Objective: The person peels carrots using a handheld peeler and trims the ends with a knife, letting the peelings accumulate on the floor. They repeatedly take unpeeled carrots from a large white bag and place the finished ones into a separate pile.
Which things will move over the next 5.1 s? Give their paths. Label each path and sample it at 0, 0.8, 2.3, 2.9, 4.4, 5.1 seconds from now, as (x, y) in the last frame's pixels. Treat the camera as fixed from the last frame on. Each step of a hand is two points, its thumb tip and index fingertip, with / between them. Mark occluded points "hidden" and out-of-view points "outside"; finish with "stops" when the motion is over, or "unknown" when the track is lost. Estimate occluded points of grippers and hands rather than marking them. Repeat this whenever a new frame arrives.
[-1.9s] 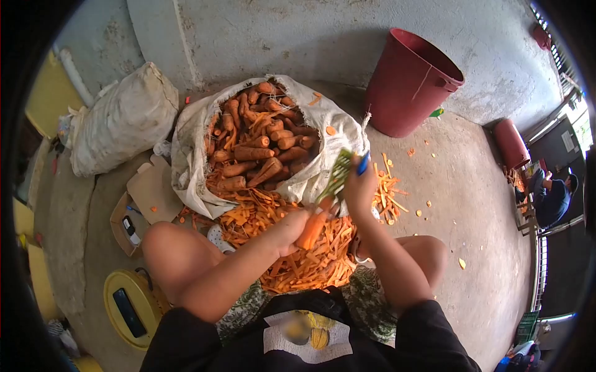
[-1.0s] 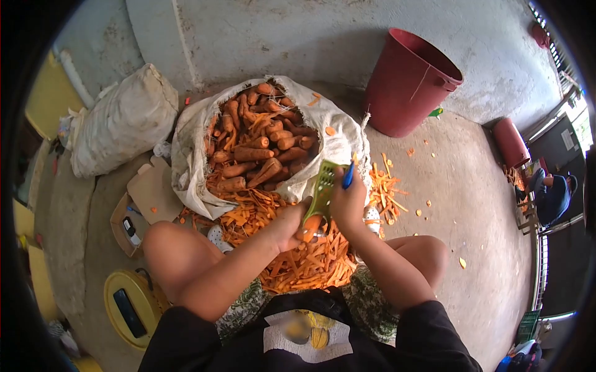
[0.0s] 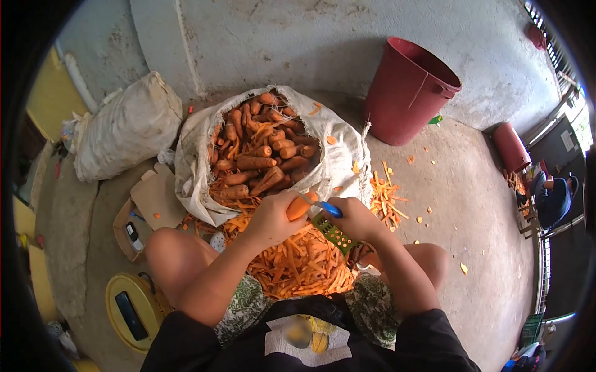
green peeler with grater: (335, 234) (326, 223) (319, 240) (458, 85) (387, 177) (361, 174)
blue-handled knife: (323, 206) (331, 176) (329, 193) (484, 69) (391, 160) (394, 149)
slender carrot: (299, 206) (305, 201) (300, 218) (436, 60) hidden hidden
left hand: (305, 214)/(301, 202) (304, 216)/(294, 200) (291, 225)/(292, 209) (288, 228)/(286, 205) (300, 175)/(298, 173) (315, 160)/(327, 172)
right hand: (328, 216)/(330, 213) (320, 195)/(314, 196) (312, 211)/(305, 215) (465, 69)/(458, 68) (387, 164)/(387, 160) (373, 149)/(370, 163)

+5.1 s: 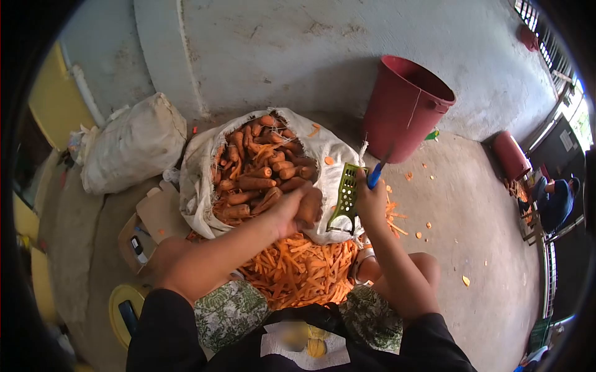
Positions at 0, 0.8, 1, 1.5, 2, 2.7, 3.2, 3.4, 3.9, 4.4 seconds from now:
green peeler with grater: (347, 194) (360, 186) (312, 216) (352, 190) (312, 213) (309, 215) (315, 208) (309, 212) (311, 211) (357, 186)
blue-handled knife: (378, 169) (390, 171) (342, 190) (377, 177) (336, 193) (331, 192) (342, 188) (332, 193) (342, 189) (389, 172)
short thick carrot: (308, 206) (314, 241) (309, 242) (314, 249) (308, 242) (307, 243) (301, 236) (306, 240) (306, 239) (316, 250)
left hand: (307, 182)/(318, 193) (310, 219)/(323, 234) (306, 213)/(320, 224) (310, 224)/(324, 240) (304, 218)/(317, 224) (305, 224)/(317, 232) (297, 217)/(312, 227) (299, 219)/(313, 229) (300, 213)/(317, 225) (314, 224)/(327, 241)
right hand: (358, 171)/(356, 183) (375, 169)/(368, 178) (327, 190)/(326, 201) (368, 174)/(363, 182) (323, 189)/(326, 202) (320, 192)/(323, 201) (327, 187)/(327, 199) (321, 190)/(323, 199) (325, 188)/(324, 198) (373, 172)/(367, 183)

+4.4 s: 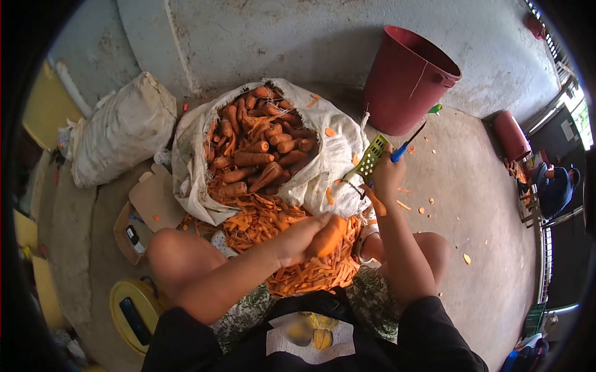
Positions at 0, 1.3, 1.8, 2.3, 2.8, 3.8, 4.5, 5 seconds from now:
green peeler with grater: (369, 161) (372, 163) (315, 195) (337, 174) (346, 168) (314, 191) (313, 188) (361, 163)
blue-handled knife: (404, 147) (401, 155) (344, 175) (374, 154) (372, 155) (341, 166) (337, 160) (391, 150)
short thick carrot: (327, 236) (315, 235) (310, 227) (306, 221) (318, 236) (310, 223) (307, 219) (301, 215)
left hand: (324, 207)/(338, 225) (315, 205)/(327, 222) (305, 198)/(322, 208) (303, 195)/(320, 208) (318, 212)/(331, 229) (309, 197)/(324, 211) (303, 196)/(320, 209) (296, 194)/(316, 209)
right hand: (386, 146)/(379, 158) (391, 151)/(382, 158) (330, 170)/(333, 183) (355, 152)/(352, 166) (364, 149)/(359, 158) (328, 164)/(330, 178) (326, 165)/(329, 174) (377, 149)/(371, 157)

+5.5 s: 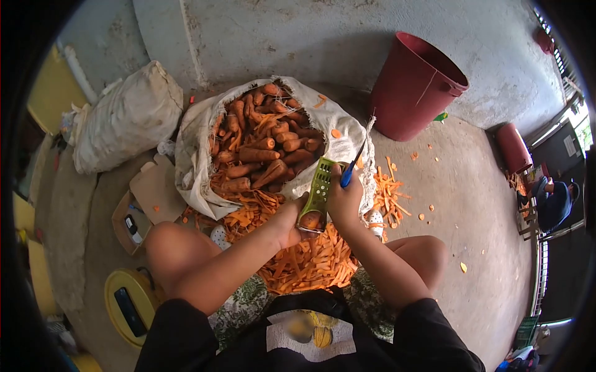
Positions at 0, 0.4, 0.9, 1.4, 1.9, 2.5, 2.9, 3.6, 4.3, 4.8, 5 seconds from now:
green peeler with grater: (319, 191) (373, 165) (323, 192) (351, 173) (340, 207) (337, 208) (333, 212) (323, 222) (322, 232) (337, 210) (339, 205)
blue-handled knife: (352, 167) (400, 156) (350, 173) (388, 156) (343, 182) (339, 180) (299, 183) (320, 188) (313, 199) (340, 187) (349, 183)
short thick carrot: (311, 219) (320, 232) (315, 222) (314, 219) (299, 186) (315, 221) (318, 217) (299, 196) (297, 191) (309, 218) (306, 208)
left hand: (307, 192)/(322, 202) (319, 209)/(334, 225) (315, 196)/(328, 210) (311, 201)/(327, 217) (312, 194)/(306, 180) (319, 230)/(320, 207) (328, 233)/(327, 207) (305, 209)/(298, 188) (302, 202)/(295, 186) (316, 230)/(320, 209) (309, 223)/(310, 203)
right hand: (334, 166)/(333, 176) (392, 150)/(387, 159) (338, 168)/(338, 178) (370, 153)/(364, 163) (340, 188)/(343, 186) (333, 195)/(335, 192) (300, 211)/(296, 202) (323, 197)/(330, 196) (318, 210)/(325, 211) (337, 201)/(341, 206) (341, 191)/(341, 198)

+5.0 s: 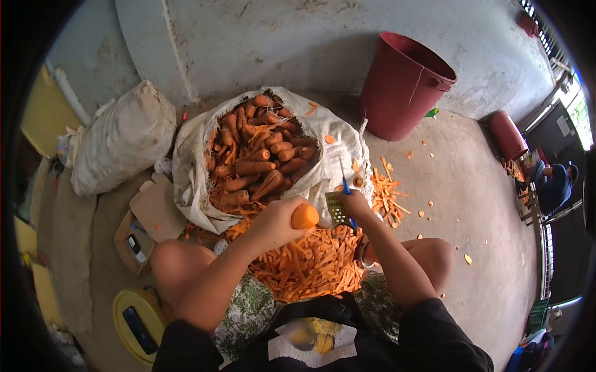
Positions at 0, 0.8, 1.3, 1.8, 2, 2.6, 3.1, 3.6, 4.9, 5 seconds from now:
green peeler with grater: (338, 210) (377, 169) (409, 144) (377, 192) (384, 189) (387, 190) (399, 198) (400, 199) (332, 191) (329, 192)
blue-handled knife: (346, 188) (385, 151) (427, 111) (374, 173) (384, 170) (385, 174) (396, 183) (399, 184) (371, 159) (366, 160)
long tapered carrot: hidden hidden hidden hidden hidden hidden hidden (298, 154) (321, 213) (316, 213)
left hand: (309, 231)/(309, 211) (293, 240)/(289, 219) (291, 232)/(284, 224) (274, 228)/(268, 231) (264, 196)/(260, 197) (298, 163)/(299, 155) (302, 152)/(297, 141) (297, 159)/(292, 157) (314, 191)/(333, 192) (309, 194)/(327, 193)
right hand: (338, 197)/(339, 203) (378, 157)/(371, 162) (411, 119)/(403, 120) (376, 178)/(378, 173) (380, 176)/(382, 173) (382, 179)/(386, 178) (394, 187)/(398, 187) (396, 188)/(399, 188) (349, 160)/(342, 172) (345, 163)/(336, 171)

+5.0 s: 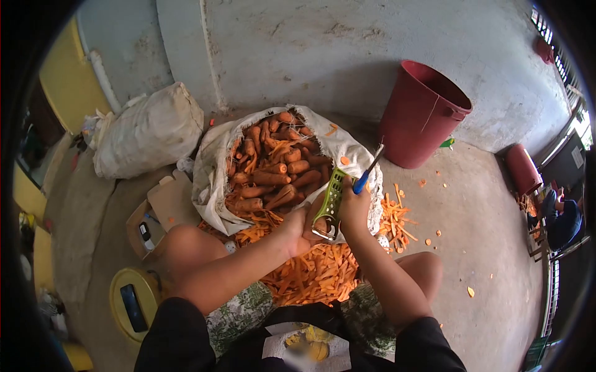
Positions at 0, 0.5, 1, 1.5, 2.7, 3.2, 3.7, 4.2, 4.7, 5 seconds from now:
green peeler with grater: (331, 200) (371, 183) (330, 200) (352, 192) (379, 182) (329, 209) (370, 182) (355, 190) (326, 208) (376, 184)
blue-handled knife: (366, 175) (394, 178) (363, 177) (376, 179) (411, 172) (361, 187) (404, 171) (380, 180) (358, 188) (399, 177)
long tapered carrot: (318, 219) (329, 237) (320, 228) (330, 236) (324, 225) (323, 233) (321, 225) (327, 237) (319, 232) (330, 243)
left hand: (313, 201)/(330, 203) (322, 217)/(335, 229) (318, 208)/(331, 211) (327, 214)/(339, 225) (327, 209)/(337, 220) (323, 212)/(336, 216) (325, 210)/(335, 221) (328, 218)/(336, 231) (320, 209)/(333, 217) (331, 223)/(338, 238)
right hand: (347, 176)/(339, 183) (384, 172)/(379, 178) (346, 178)/(341, 189) (371, 174)/(368, 183) (394, 170)/(386, 177) (345, 185)/(342, 196) (388, 169)/(380, 177) (374, 174)/(371, 181) (345, 183)/(342, 193) (392, 173)/(386, 179)

